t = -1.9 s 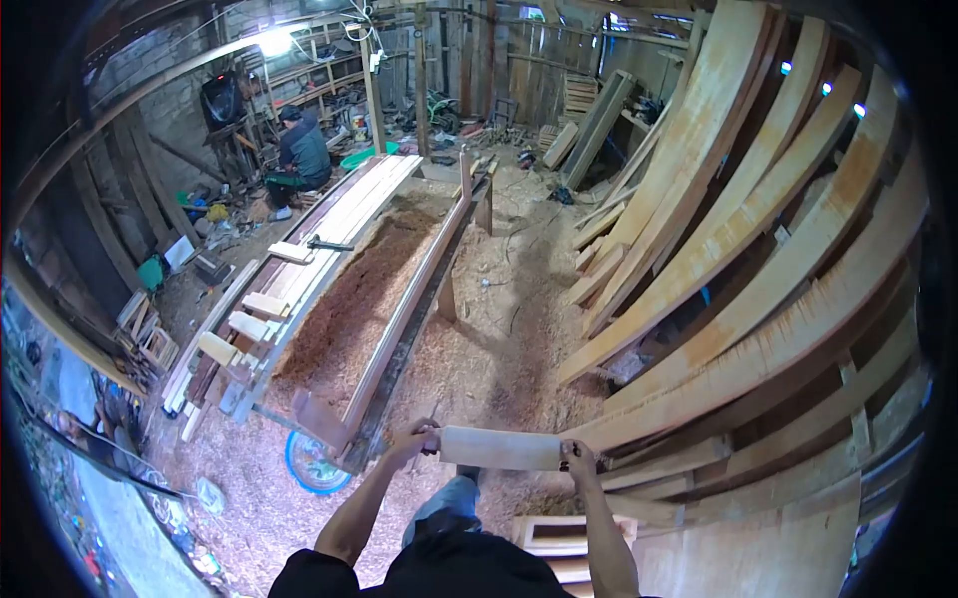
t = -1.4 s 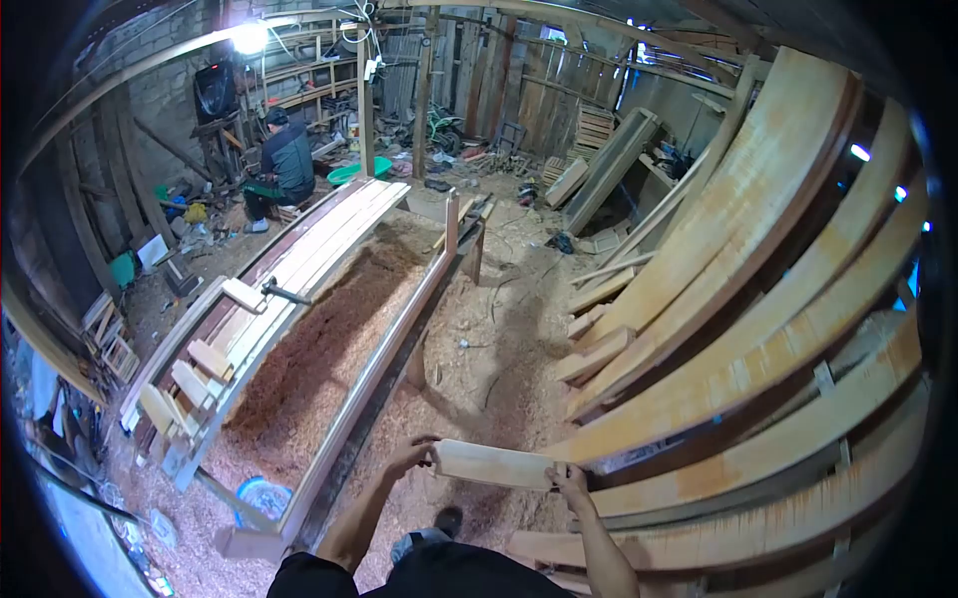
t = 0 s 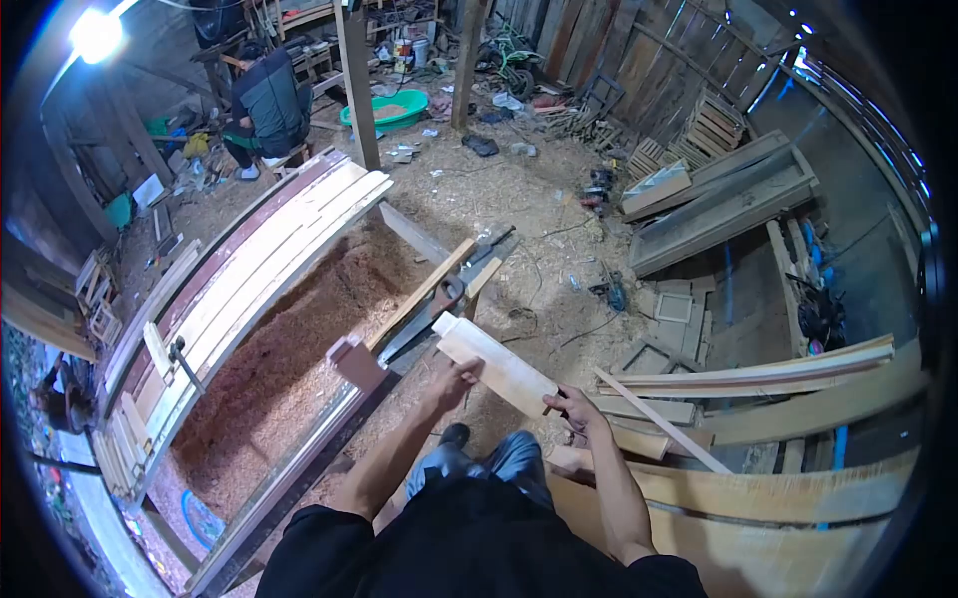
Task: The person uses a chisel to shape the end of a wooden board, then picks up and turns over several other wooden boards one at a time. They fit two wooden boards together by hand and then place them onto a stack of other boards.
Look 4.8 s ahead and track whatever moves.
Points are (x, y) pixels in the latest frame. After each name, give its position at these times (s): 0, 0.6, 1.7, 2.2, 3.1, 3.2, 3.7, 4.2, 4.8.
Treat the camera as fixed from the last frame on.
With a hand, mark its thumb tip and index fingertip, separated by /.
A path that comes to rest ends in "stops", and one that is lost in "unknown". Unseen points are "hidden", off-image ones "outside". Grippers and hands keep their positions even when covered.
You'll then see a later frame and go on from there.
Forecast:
short pale wooden board with tenon ends: (498, 368) (508, 267) (471, 253) (470, 253) (503, 242) (502, 237) (493, 242) stops
long dark metal chisel: (491, 247) (491, 247) (499, 255) (500, 260) (506, 223) (505, 220) (496, 223) stops
left hand: (476, 363)/(474, 356) (506, 275)/(492, 266) (479, 247)/(450, 251) (478, 247)/(448, 250) (507, 234)/(482, 230) (506, 231)/(484, 229) (462, 239)/(454, 251) stops
right hand: (541, 399)/(538, 393) (541, 286)/(538, 286) (498, 243)/(488, 240) (510, 239)/(505, 235) (515, 213)/(516, 217) (513, 206)/(509, 208) (502, 202)/(492, 206) (496, 205)/(487, 210) (495, 205)/(487, 213)

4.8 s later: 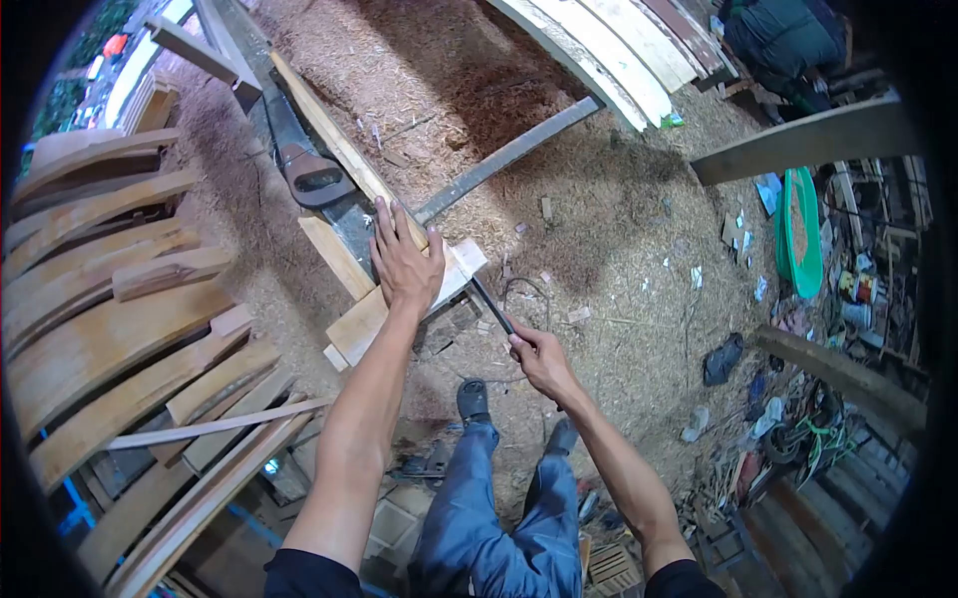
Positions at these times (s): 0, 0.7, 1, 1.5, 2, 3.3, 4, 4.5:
long dark metal chisel: (504, 323) (491, 318) (469, 324) (502, 321) (494, 330) (503, 324) (488, 326) (493, 328)
right hand: (513, 338)/(505, 314) (503, 347)/(497, 318) (466, 350)/(474, 325) (513, 338)/(506, 313) (499, 345)/(496, 326) (507, 343)/(504, 317) (489, 344)/(489, 318) (495, 350)/(494, 326)

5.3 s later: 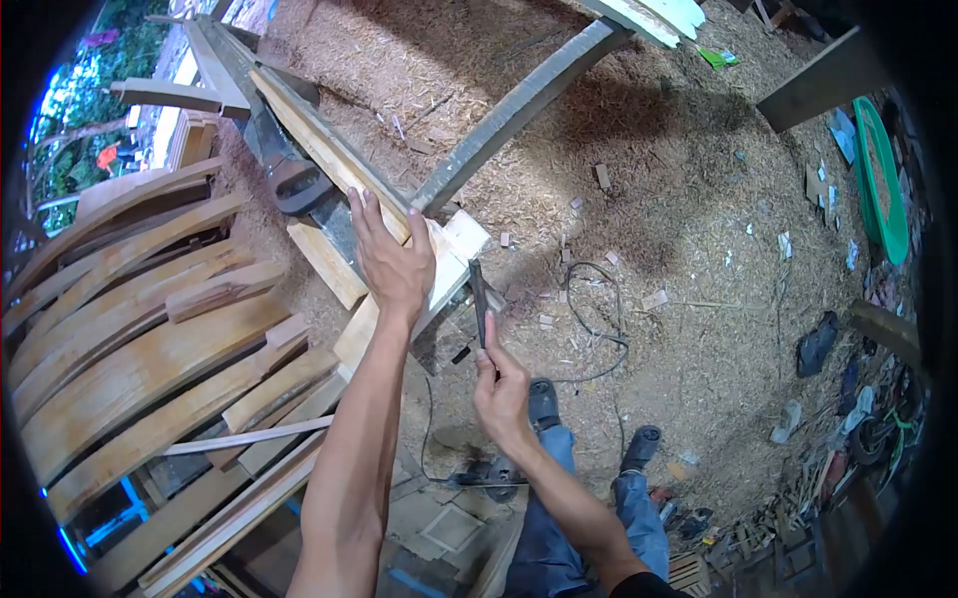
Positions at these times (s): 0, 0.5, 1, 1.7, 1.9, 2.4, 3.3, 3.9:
long dark metal chisel: (484, 321) (575, 311) (533, 305) (488, 320) (476, 327) (486, 324) (484, 323) (477, 329)
right hand: (482, 357)/(488, 313) (575, 328)/(577, 320) (539, 323)/(531, 293) (484, 331)/(494, 312) (473, 330)/(480, 315) (481, 330)/(491, 307) (480, 334)/(493, 306) (470, 333)/(478, 315)

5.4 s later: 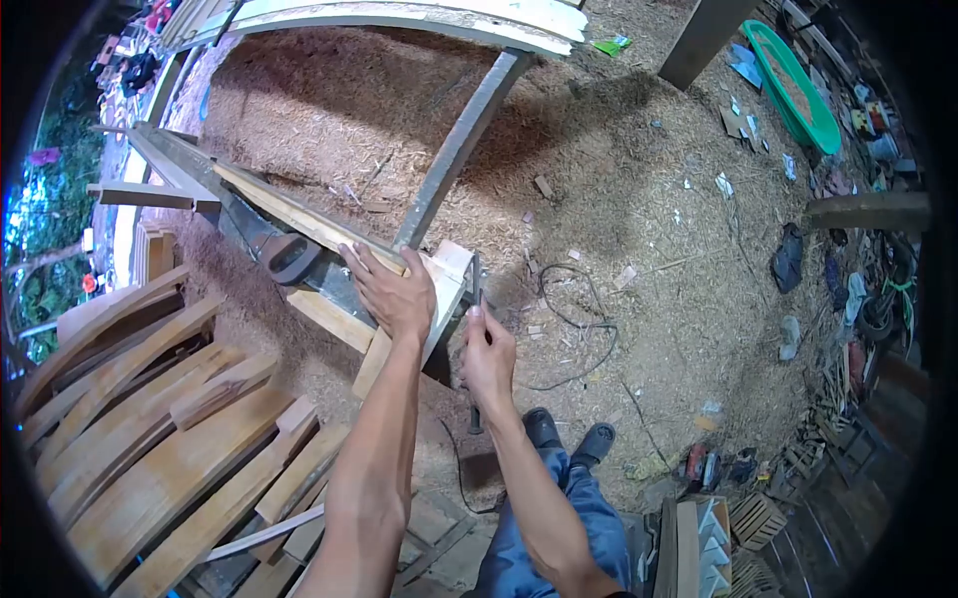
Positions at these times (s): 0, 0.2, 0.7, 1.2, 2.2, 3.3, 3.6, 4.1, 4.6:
short pale wooden board with tenon ends: (415, 320) (413, 320) (410, 319) (413, 318) (421, 312) (419, 348) (410, 377) (387, 423) (365, 452)
long dark metal chisel: (476, 321) (477, 326) (478, 328) (482, 326) (480, 283) (507, 274) (507, 295) (398, 313) (399, 330)
right hand: (471, 320)/(472, 316) (476, 321)/(475, 316) (474, 322)/(475, 310) (478, 322)/(482, 308) (477, 283)/(484, 275) (477, 283)/(491, 278) (482, 321)/(488, 298) (412, 325)/(387, 296) (399, 381)/(395, 358)

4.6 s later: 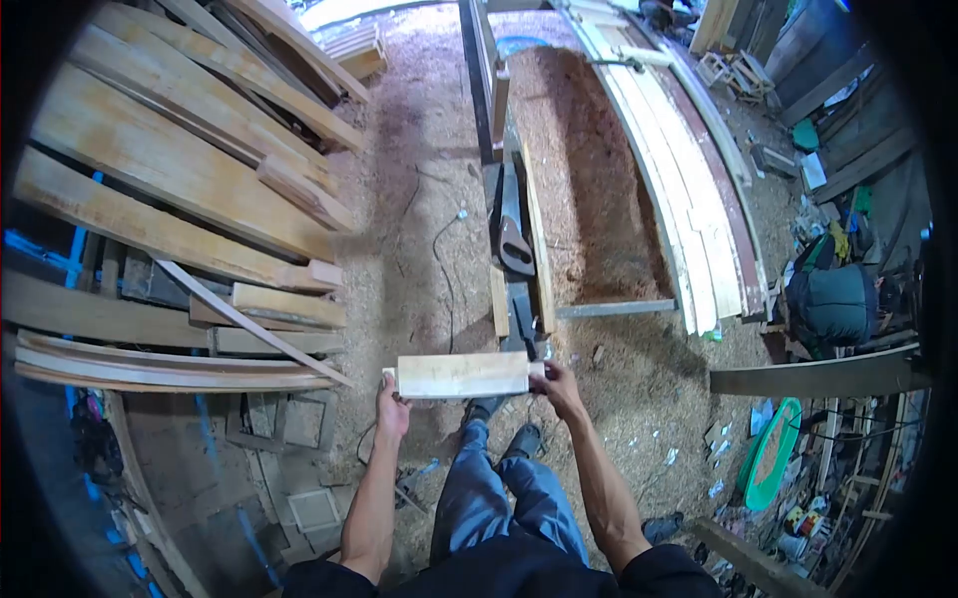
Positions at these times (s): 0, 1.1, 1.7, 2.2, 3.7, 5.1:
short pale wooden board with tenon ends: (463, 375) (374, 252) (433, 200) (442, 244) (538, 283) (529, 287)
left hand: (383, 374)/(392, 369) (298, 246)/(317, 237) (390, 169)/(399, 158) (435, 189)/(449, 189) (514, 286)/(549, 272) (529, 292)/(536, 282)
right hand: (533, 372)/(533, 362) (463, 263)/(478, 252) (459, 243)/(496, 253) (429, 293)/(453, 328) (495, 310)/(538, 317) (499, 296)/(519, 299)

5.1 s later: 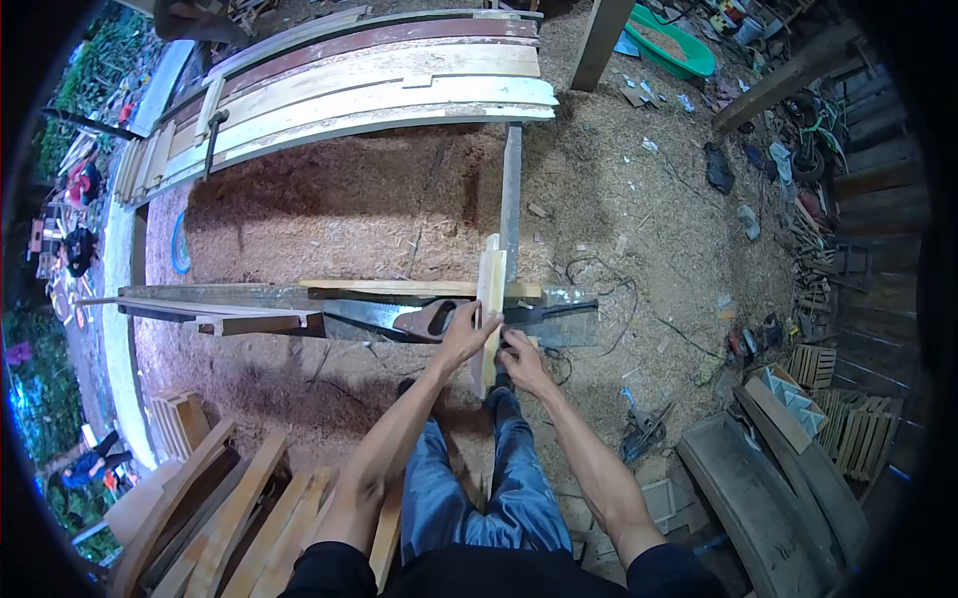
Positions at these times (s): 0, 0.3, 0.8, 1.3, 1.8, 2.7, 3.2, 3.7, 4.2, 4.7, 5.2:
left hand: (496, 318)/(479, 301) (476, 316)/(479, 307) (479, 334)/(477, 294) (476, 350)/(487, 293) unknown
right hand: (497, 354)/(500, 328) (489, 345)/(514, 315) (499, 349)/(513, 306) (503, 361)/(513, 304) (501, 356)/(513, 299) (505, 354)/(513, 301) (500, 361)/(513, 308) (474, 361)/(517, 319) (490, 342)/(518, 294) (488, 341)/(505, 294) (490, 342)/(506, 292)

